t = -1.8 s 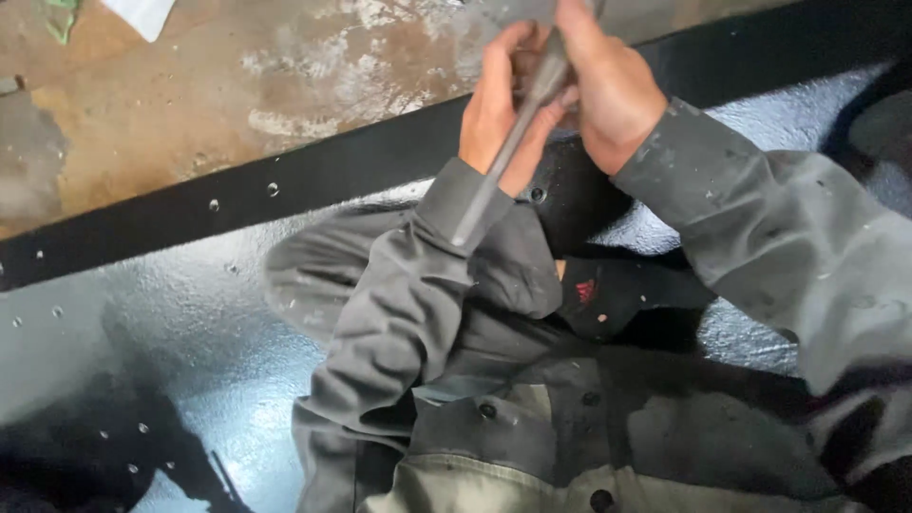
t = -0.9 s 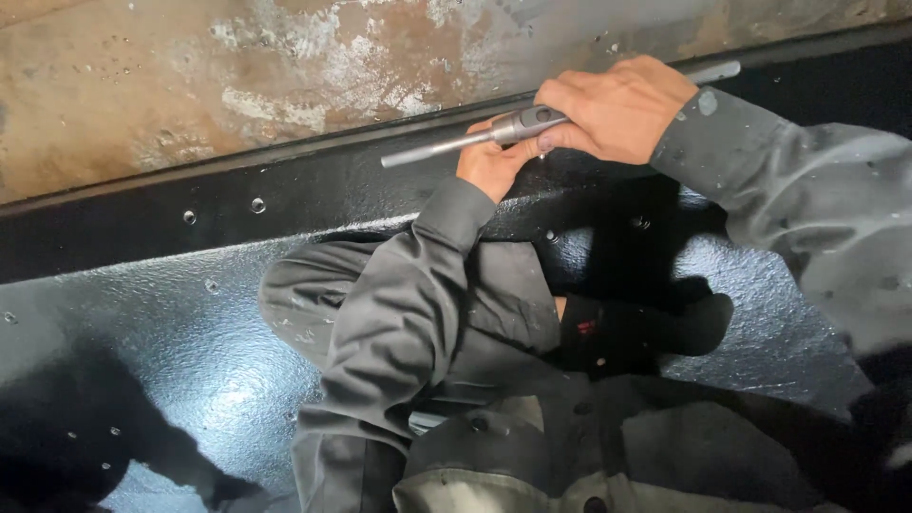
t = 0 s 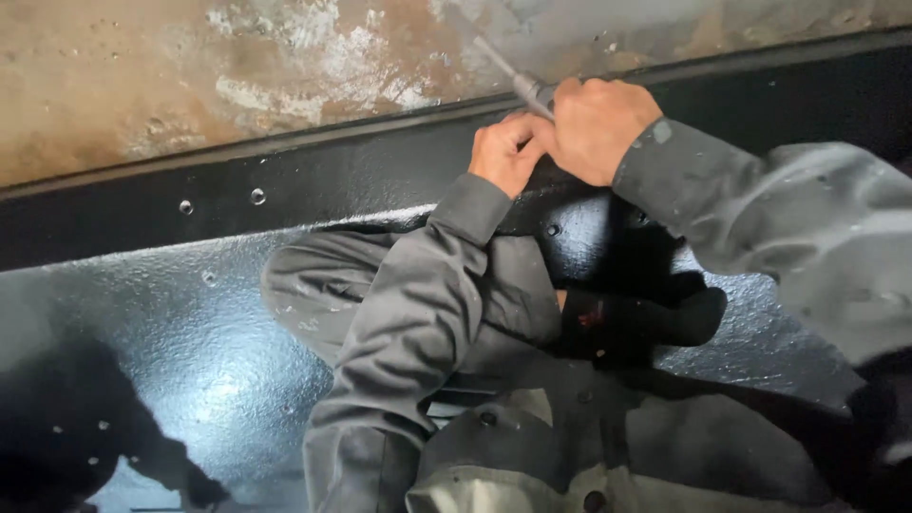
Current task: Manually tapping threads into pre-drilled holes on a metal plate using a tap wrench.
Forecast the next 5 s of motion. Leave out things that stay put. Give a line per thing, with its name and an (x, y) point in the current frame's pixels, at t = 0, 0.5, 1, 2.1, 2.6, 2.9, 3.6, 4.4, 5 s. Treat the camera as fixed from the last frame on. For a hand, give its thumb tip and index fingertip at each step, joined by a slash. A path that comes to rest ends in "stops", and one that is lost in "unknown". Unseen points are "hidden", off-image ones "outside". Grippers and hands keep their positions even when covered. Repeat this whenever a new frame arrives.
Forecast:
steel tap wrench with tap: (553, 108) (555, 110) (545, 109) (529, 124) (535, 112) (527, 125) (521, 122) (609, 133) (616, 102)
left hand: (547, 134)/(552, 128) (553, 139)/(557, 124) (543, 136)/(544, 126) (540, 141)/(544, 127) (534, 148)/(545, 132) (536, 144)/(540, 133) (491, 128)/(494, 110) (503, 230)/(494, 187) (481, 176)/(405, 156)
right hand: (541, 128)/(581, 115) (573, 121)/(525, 87) (530, 126)/(583, 110) (539, 121)/(472, 111) (539, 124)/(544, 84) (537, 121)/(580, 115) (537, 173)/(576, 121) (655, 196)/(695, 162) (681, 143)/(678, 125)

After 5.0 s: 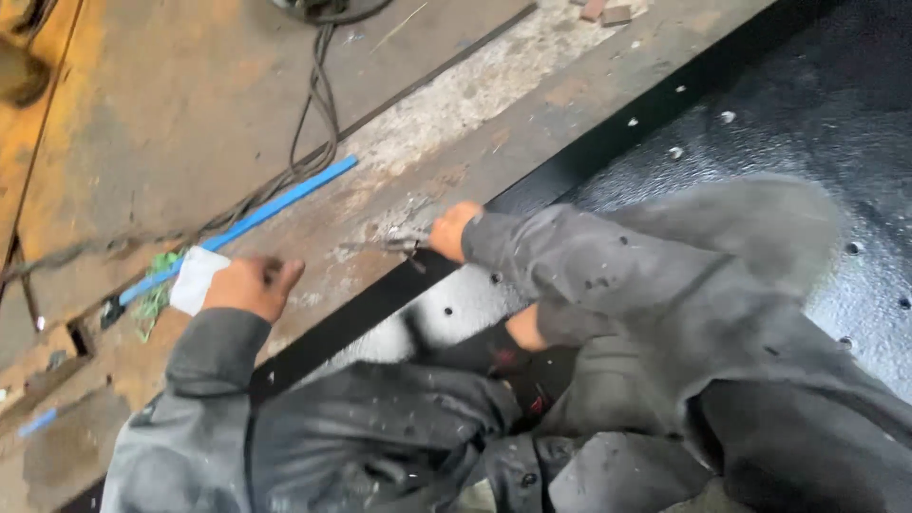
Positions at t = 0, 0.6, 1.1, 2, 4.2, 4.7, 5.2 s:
steel tap wrench with tap: (406, 241) (399, 254) (375, 281) hidden hidden hidden (399, 282)
left hand: (300, 267)/(278, 275) (392, 205)/(361, 213) (359, 210)/(351, 211) (321, 288)/(301, 277) (466, 224)/(449, 234) unknown
right hand: (452, 247)/(450, 241) (430, 261)/(440, 262) (454, 176)/(458, 172) (464, 160)/(468, 159) (473, 170)/(476, 175) (477, 169)/(484, 171) (473, 166)/(477, 167)

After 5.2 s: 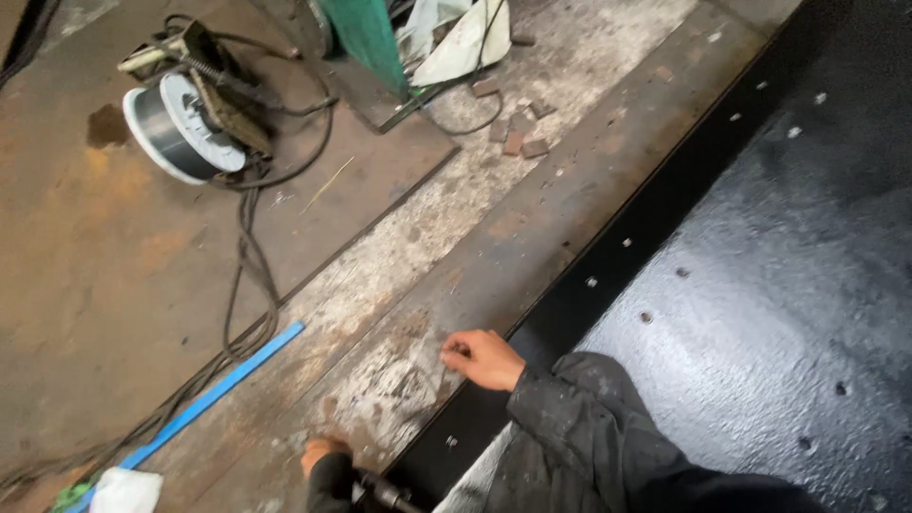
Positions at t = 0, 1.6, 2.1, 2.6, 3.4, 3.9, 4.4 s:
steel tap wrench with tap: (379, 489) hidden hidden (375, 379) (374, 368) (346, 378) (343, 391)
left hand: (350, 479)/(322, 483) (352, 401)/(341, 409) unknown

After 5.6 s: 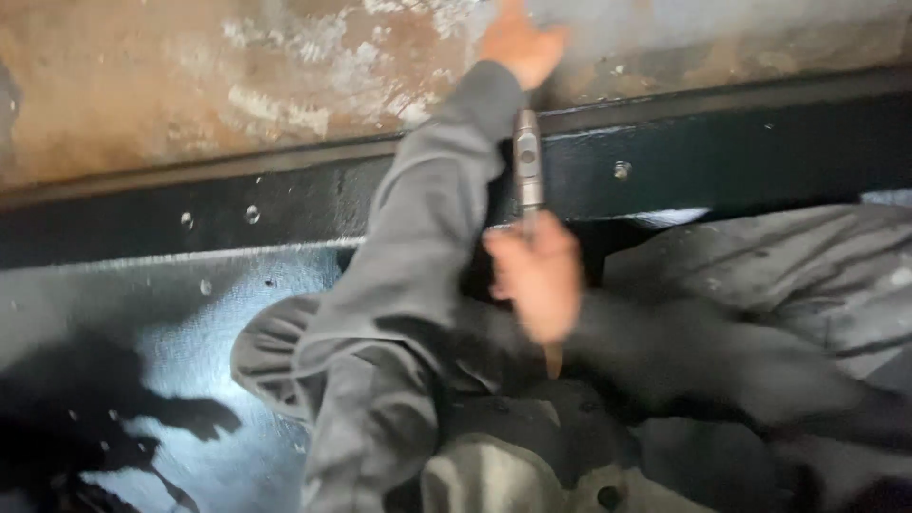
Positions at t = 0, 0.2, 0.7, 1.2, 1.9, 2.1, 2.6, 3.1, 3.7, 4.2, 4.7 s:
steel tap wrench with tap: (527, 154) (518, 181) (507, 162) (505, 165) (563, 189) (534, 165) (450, 173) (494, 159) (533, 154) stops
left hand: (565, 44)/(518, 2) (614, 68)/(595, 16) (527, 45)/(524, 30) (382, 176)/(374, 192) (579, 279)/(559, 238) (676, 199)/(699, 150) (407, 118)/(393, 92) (674, 172)/(693, 97) (519, 273)/(518, 182) (609, 83)/(621, 69) (460, 213)/(420, 173)
right hand: (505, 231)/(509, 228) (474, 229)/(480, 205) (496, 206)/(492, 217) (576, 190)/(590, 141) (728, 123)/(736, 100) (720, 99)/(722, 79) (725, 92)/(731, 75) (722, 89)/(715, 87) (731, 101)/(722, 86) (754, 115)/(744, 102) (714, 140)/(709, 112)

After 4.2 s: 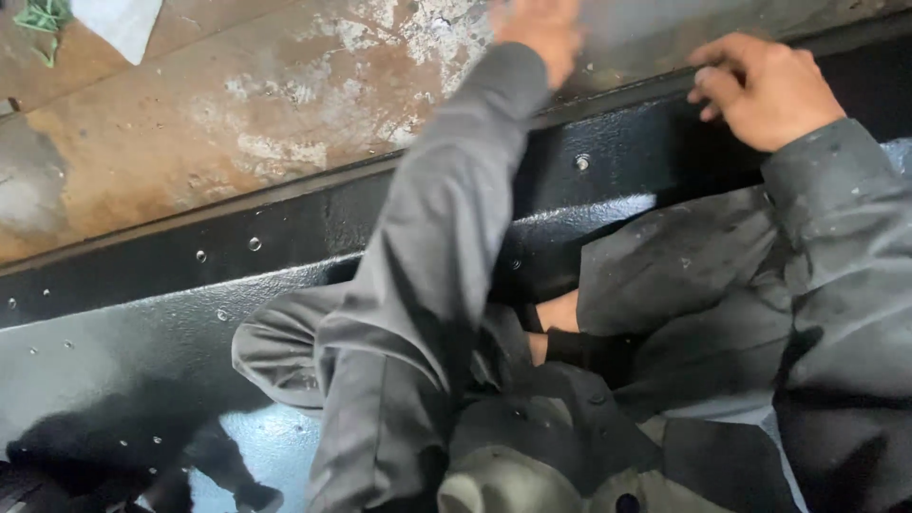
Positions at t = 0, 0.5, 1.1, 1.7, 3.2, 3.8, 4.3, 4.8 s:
steel tap wrench with tap: (486, 146) (497, 145) (537, 118) (532, 158) (532, 126) (533, 128) (539, 128) (540, 142)
left hand: (565, 59)/(578, 40) (427, 211)/(386, 177) (762, 194)/(798, 102) (518, 37)/(518, 30) (547, 151)/(538, 129) (544, 154)/(539, 135) (548, 156)/(541, 144) (544, 159)/(540, 126)
right hand: (708, 72)/(699, 57) (672, 103)/(667, 73) (607, 120)/(596, 92) (583, 189)/(564, 151) (598, 152)/(556, 162) (512, 88)/(579, 74) (583, 188)/(646, 180) (476, 224)/(495, 191)

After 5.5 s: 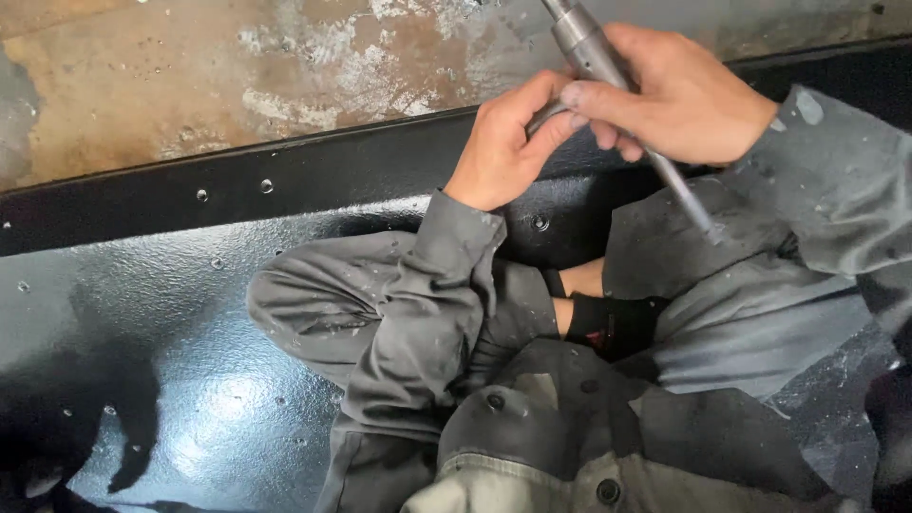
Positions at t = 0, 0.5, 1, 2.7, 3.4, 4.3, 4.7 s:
steel tap wrench with tap: (598, 64) (671, 85) (644, 92) (641, 108) (628, 119) stops
left hand: (568, 115)/(564, 76) (516, 82)/(507, 55) (539, 128)/(540, 108) (631, 144)/(625, 131) (612, 150)/(618, 137) (610, 154)/(614, 142) (622, 149)/(624, 136)
right hand: (575, 100)/(579, 92) (665, 113)/(684, 79) (641, 120)/(658, 88) (653, 105)/(608, 83) (615, 148)/(665, 112) (608, 148)/(648, 113) (632, 133)/(611, 92)

